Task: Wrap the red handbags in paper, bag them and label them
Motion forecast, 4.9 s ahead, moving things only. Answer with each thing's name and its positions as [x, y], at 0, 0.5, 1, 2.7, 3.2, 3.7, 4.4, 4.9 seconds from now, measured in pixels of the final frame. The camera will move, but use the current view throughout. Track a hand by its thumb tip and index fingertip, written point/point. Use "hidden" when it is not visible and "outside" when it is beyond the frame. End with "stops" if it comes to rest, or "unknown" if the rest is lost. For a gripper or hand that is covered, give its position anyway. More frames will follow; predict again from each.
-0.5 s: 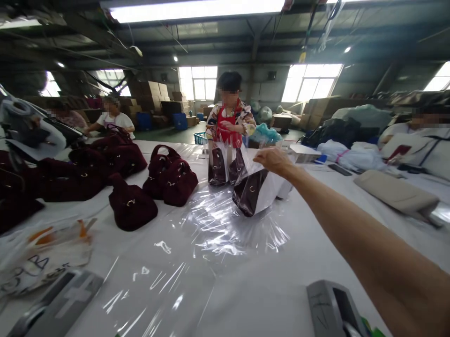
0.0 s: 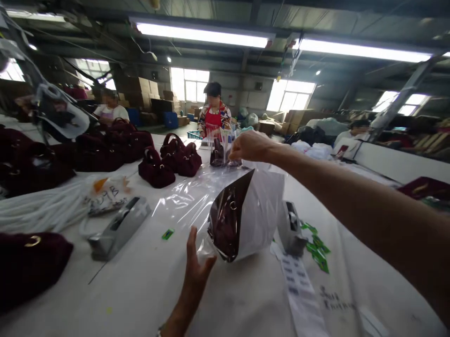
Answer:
red handbag in white paper and clear bag: [243, 213] [233, 301] [243, 276] hidden [222, 248] [228, 245] [226, 254] [223, 261]
left hand: [213, 253]/[194, 230] [187, 295]/[183, 243] [213, 261]/[217, 248] unknown
right hand: [231, 158]/[235, 157] [276, 198]/[275, 185] [270, 221]/[264, 210] [280, 274]/[272, 257] [248, 265]/[245, 244] [277, 276]/[278, 249] [264, 243]/[255, 229] [213, 239]/[208, 197]

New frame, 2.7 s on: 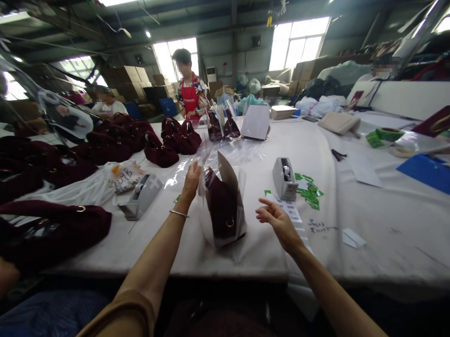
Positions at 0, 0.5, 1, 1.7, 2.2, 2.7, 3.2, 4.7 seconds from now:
red handbag in white paper and clear bag: hidden [214, 198] [218, 194] [214, 198] [209, 201] stops
right hand: [260, 207]/[258, 200] [234, 205]/[235, 194] [258, 209]/[263, 193] [243, 185]/[239, 179] [198, 186]/[192, 157] [208, 181]/[211, 171] [263, 165]/[257, 157] [265, 156]/[271, 162]

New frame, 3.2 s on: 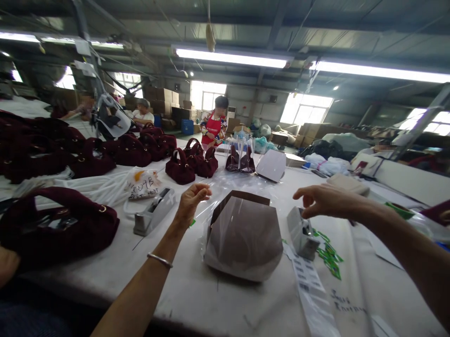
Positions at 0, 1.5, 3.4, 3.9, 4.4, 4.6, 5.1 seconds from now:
right hand: [302, 215]/[294, 204] [308, 207]/[308, 214] [287, 264]/[284, 267] [291, 278]/[269, 266] [320, 273]/[314, 273] [293, 255]/[292, 255] [300, 252]/[294, 250]

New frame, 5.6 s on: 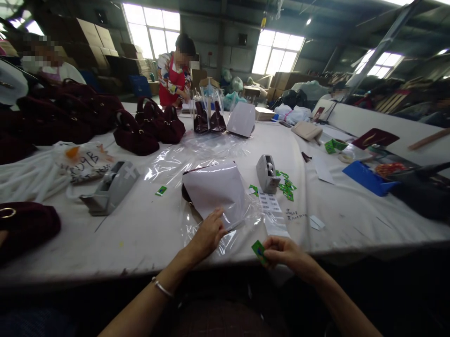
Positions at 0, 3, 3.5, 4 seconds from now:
small green label: [259, 251] [214, 175] stops
right hand: [263, 253]/[262, 253] [211, 193]/[206, 179] [211, 191]/[207, 182] [209, 194]/[208, 177]

